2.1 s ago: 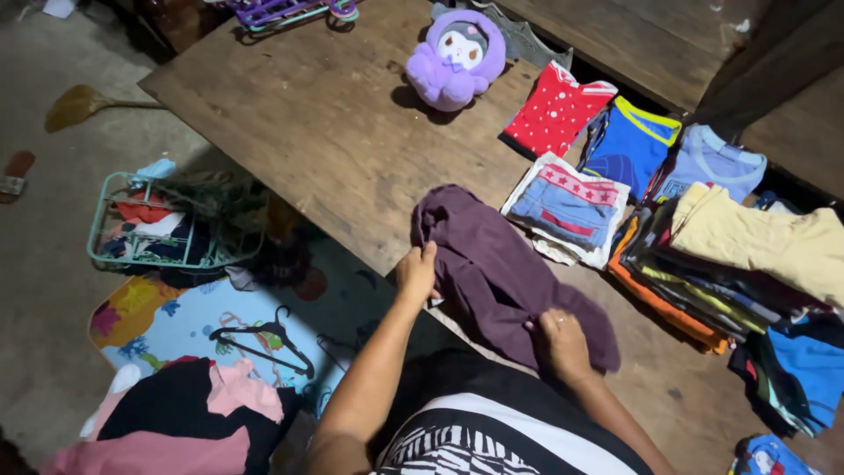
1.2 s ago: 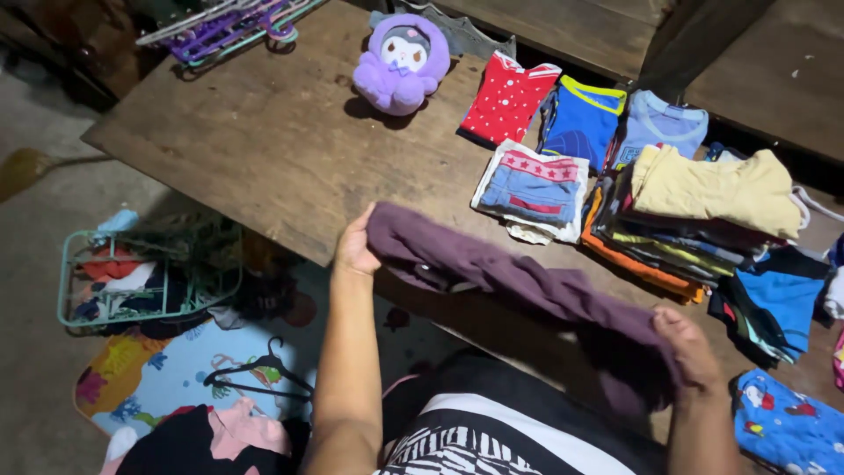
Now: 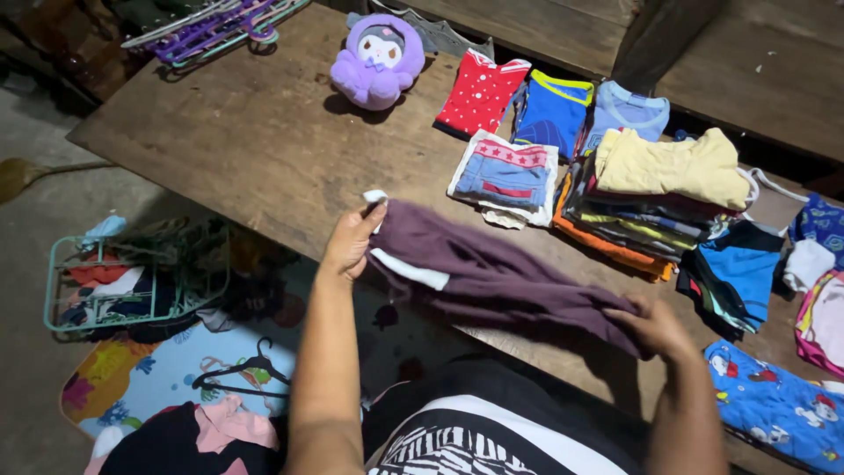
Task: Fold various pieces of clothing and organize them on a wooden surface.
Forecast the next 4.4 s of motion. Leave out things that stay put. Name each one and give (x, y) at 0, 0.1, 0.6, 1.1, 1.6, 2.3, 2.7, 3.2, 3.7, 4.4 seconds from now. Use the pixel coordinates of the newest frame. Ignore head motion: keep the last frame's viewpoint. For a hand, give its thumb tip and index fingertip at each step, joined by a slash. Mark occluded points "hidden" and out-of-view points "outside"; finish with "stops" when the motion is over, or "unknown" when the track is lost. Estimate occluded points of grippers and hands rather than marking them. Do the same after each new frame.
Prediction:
dark purple drawstring pants: (494, 274) (491, 288) (488, 249) (485, 247) (477, 243) (475, 251) (516, 235) (493, 263) (487, 271) (474, 277)
left hand: (384, 208)/(394, 204) (384, 204)/(392, 202) (439, 254)/(409, 235) (401, 250)/(383, 236) (388, 232)/(381, 231) (374, 221)/(367, 227) (355, 175)/(367, 163) (375, 199)/(372, 204) (381, 204)/(358, 197) (386, 236)/(386, 223)
right hand: (608, 314)/(613, 318) (614, 304)/(627, 308) (582, 303)/(591, 277) (600, 307)/(616, 274) (620, 277)/(618, 281) (593, 298)/(601, 290) (691, 298)/(702, 302) (652, 301)/(652, 317) (629, 281)/(637, 284) (591, 270)/(606, 258)

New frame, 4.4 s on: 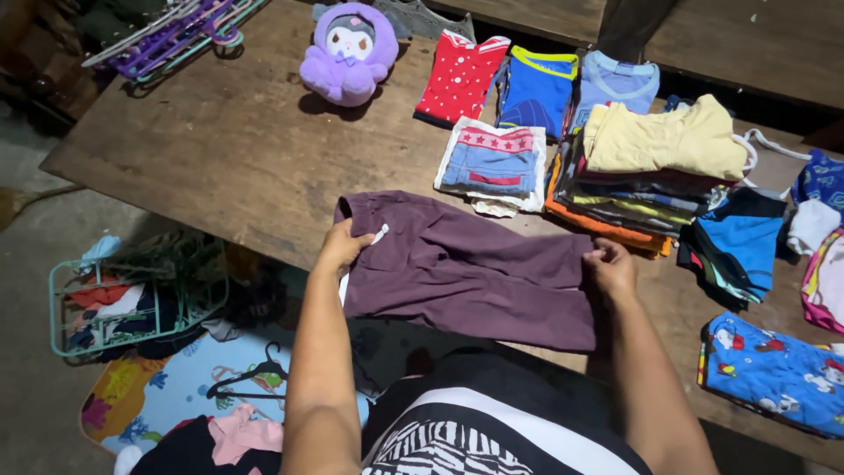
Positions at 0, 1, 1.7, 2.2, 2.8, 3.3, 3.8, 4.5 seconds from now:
dark purple drawstring pants: (468, 269) (495, 277) (499, 268) (499, 266) (504, 268) (500, 262) (505, 263) (513, 260)
left hand: (375, 237)/(374, 224) (361, 206)/(374, 201) (386, 213)/(372, 189) (391, 213)/(369, 199) (399, 207)/(383, 186) (376, 255)/(366, 247) (364, 285)/(386, 257) (382, 211)/(379, 192)
right hand: (587, 252)/(601, 238) (682, 288)/(674, 277) (637, 277)/(647, 271) (640, 281)/(642, 277) (646, 288)/(645, 280) (600, 302)/(616, 301) (582, 372)/(586, 326) (679, 293)/(684, 281)

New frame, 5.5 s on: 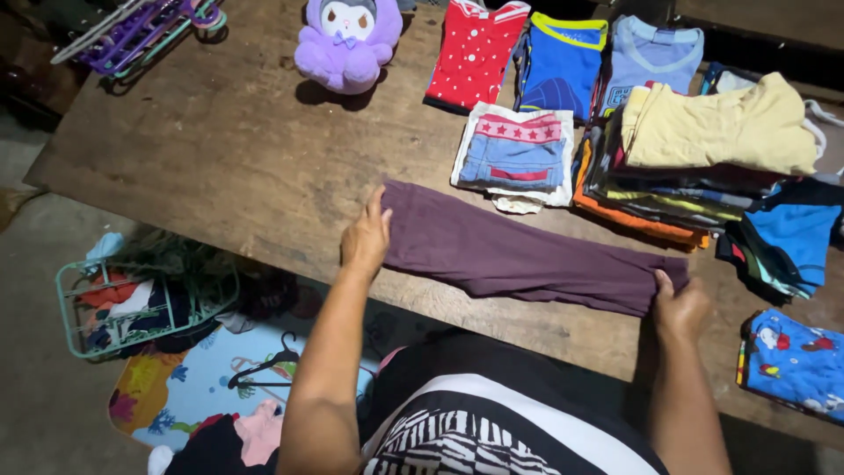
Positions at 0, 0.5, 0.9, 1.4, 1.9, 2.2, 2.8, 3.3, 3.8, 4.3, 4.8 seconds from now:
dark purple drawstring pants: (521, 256) (518, 269) (520, 268) (521, 264) (521, 262) (518, 265) (521, 269) (518, 278) (519, 280) (515, 279) (520, 272)
left hand: (389, 213)/(377, 186) (470, 256)/(474, 228) (482, 273)/(468, 244) (490, 304)/(510, 298) (481, 308)/(474, 303) (465, 321)/(479, 302) (510, 277)/(515, 244) (509, 284)/(505, 246) (475, 329)/(474, 326) (486, 324)/(485, 308) (468, 282)/(460, 244)
right hand: (655, 271)/(684, 290) (545, 284)/(556, 250) (595, 289)/(607, 273) (569, 289)/(578, 272) (567, 272)/(580, 257) (576, 276)/(593, 262) (518, 278)/(543, 242) (529, 284)/(544, 250) (510, 290)/(488, 260) (478, 288)/(476, 257) (610, 293)/(638, 271)

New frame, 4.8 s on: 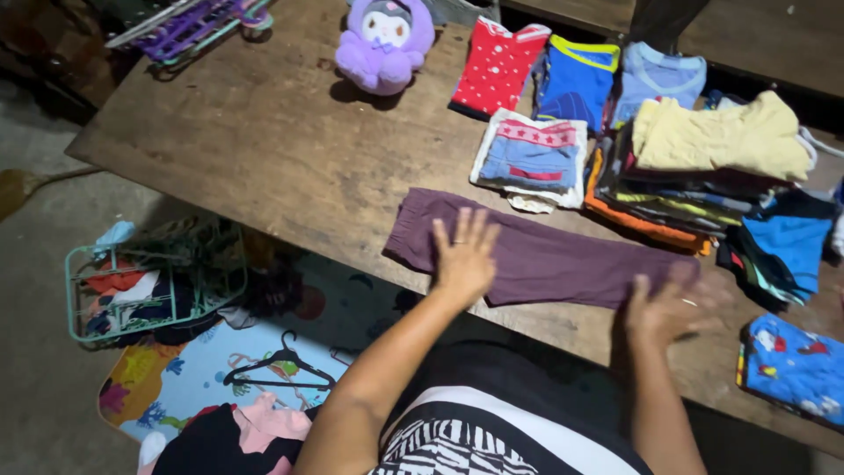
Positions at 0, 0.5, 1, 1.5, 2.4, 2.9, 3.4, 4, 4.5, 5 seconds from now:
dark purple drawstring pants: (538, 259) (545, 251) (459, 240) (472, 261) (481, 267) (486, 266) (486, 256) (484, 253) (484, 250) (424, 225)
left hand: (488, 265)/(483, 227) (555, 276)/(548, 237) (380, 206)/(399, 194) (410, 224)/(391, 205) (410, 201)/(400, 197) (437, 226)/(421, 214) (472, 243)/(468, 211) (493, 258)/(488, 221) (479, 237)/(472, 201) (436, 248)/(442, 224)
right hand: (623, 282)/(651, 262) (669, 267)/(680, 256) (464, 272)/(460, 251) (526, 255)/(548, 230) (541, 250)/(543, 259) (530, 251)/(548, 253) (500, 284)/(517, 247) (516, 271)/(537, 239) (517, 275)/(548, 243) (535, 288)/(533, 274)

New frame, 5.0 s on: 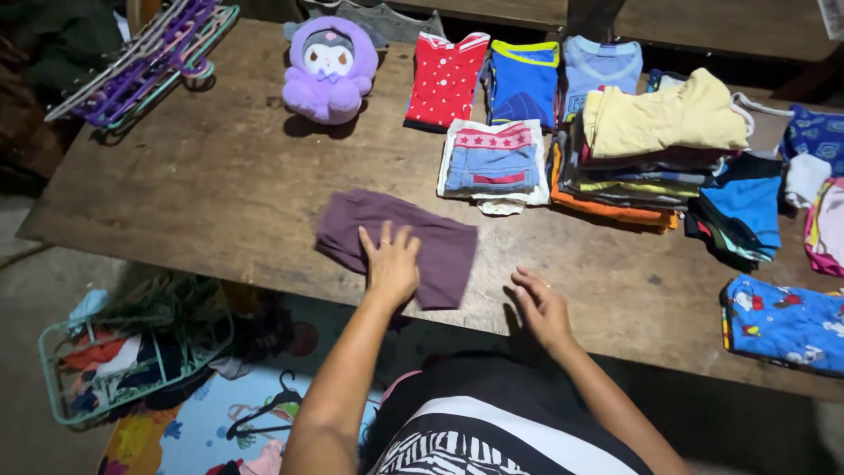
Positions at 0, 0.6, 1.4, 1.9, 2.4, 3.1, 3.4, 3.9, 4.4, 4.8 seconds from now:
stack of folded shorts with yellow top: (651, 145) (651, 145) (643, 142) (664, 136) (674, 141) (817, 190) outside outside outside outside
left hand: (413, 266)/(416, 242) (584, 268)/(597, 217) (681, 163)/(679, 108) (633, 139)/(630, 103) (620, 169)/(623, 126) (793, 275)/(824, 197) outside outside outside outside
right hand: (516, 291)/(512, 278) (623, 271)/(614, 258) (647, 227)/(642, 222) (684, 221)/(665, 182) (706, 173)/(680, 155) (802, 250)/(756, 218) outside outside outside outside

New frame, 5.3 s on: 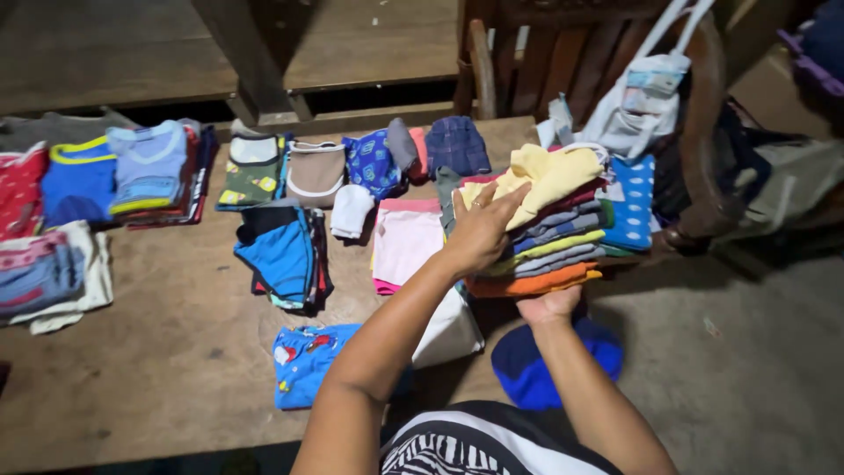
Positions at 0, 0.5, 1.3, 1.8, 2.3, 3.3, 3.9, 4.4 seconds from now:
stack of folded shorts with yellow top: (534, 215) (542, 215) (560, 250) (571, 244) (557, 253) (536, 275) hidden hidden
left hand: (497, 234)/(527, 183) (513, 244)/(542, 215) (517, 288)/(551, 256) (524, 278)/(545, 248) (548, 287)/(547, 243) (406, 339)/(392, 305) (150, 461)/(117, 439) (29, 459)/outside
right hand: (584, 250)/(555, 219) (566, 253)/(542, 236) (549, 316)/(572, 301) (626, 246)/(635, 255) (552, 267)/(559, 224) (414, 365)/(398, 334) (154, 458)/(117, 439) (29, 416)/(20, 385)

